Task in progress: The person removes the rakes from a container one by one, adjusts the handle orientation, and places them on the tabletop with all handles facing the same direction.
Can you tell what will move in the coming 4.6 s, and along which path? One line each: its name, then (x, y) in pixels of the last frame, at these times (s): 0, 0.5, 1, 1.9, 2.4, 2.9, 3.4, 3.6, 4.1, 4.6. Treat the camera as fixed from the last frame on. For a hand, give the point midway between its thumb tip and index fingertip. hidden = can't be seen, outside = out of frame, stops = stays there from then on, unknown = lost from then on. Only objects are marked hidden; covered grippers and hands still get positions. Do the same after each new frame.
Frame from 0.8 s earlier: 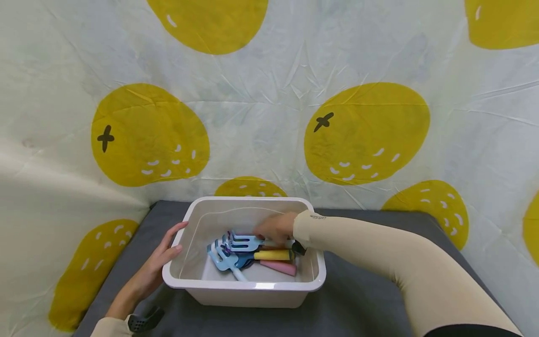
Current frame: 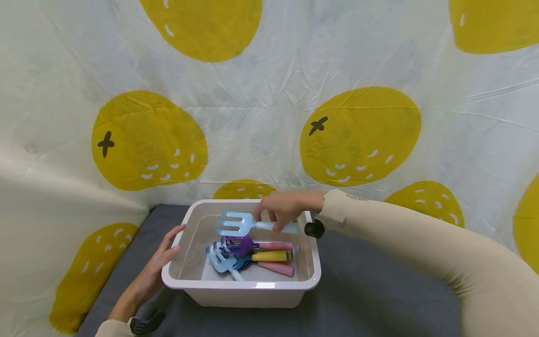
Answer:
light blue toy rake: (257, 225) (286, 195) (348, 194) (394, 223) (400, 235) stops
right hand: (269, 229) (300, 203) (359, 203) (404, 233) (409, 243) (409, 245) (410, 245) (410, 245) (408, 226) (388, 202)

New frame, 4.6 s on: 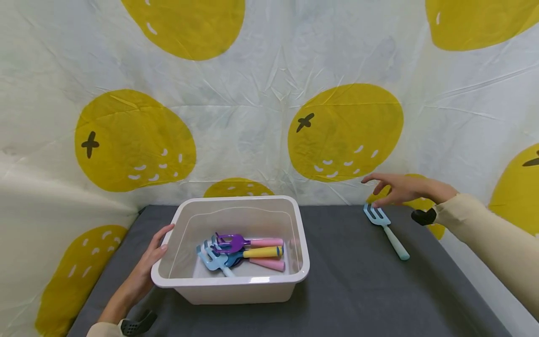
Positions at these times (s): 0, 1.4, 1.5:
right hand: (374, 194) (291, 181) (284, 185)

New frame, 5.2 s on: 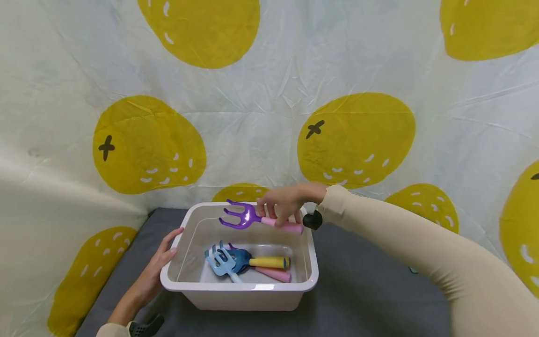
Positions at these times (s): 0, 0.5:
purple rake with pink handle: (260, 219) (280, 198)
right hand: (275, 225) (296, 205)

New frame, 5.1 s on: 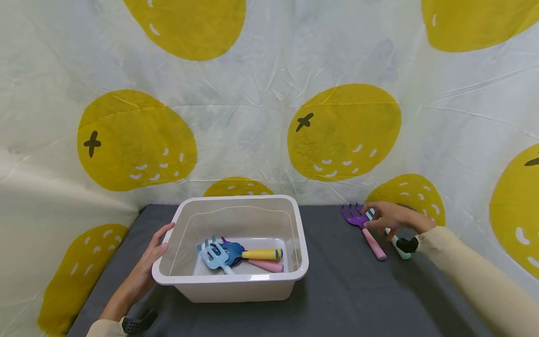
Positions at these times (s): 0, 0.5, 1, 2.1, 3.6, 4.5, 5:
right hand: (369, 221) (352, 198) (320, 185) (255, 207) (240, 277) (229, 270) (232, 267)

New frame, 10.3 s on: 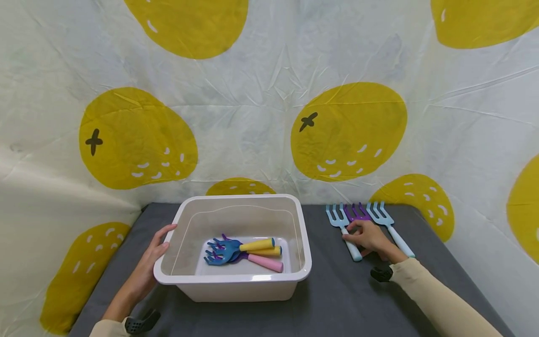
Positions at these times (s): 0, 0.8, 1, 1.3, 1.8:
right hand: (351, 236) (354, 220) (352, 214) (349, 201) (333, 182)

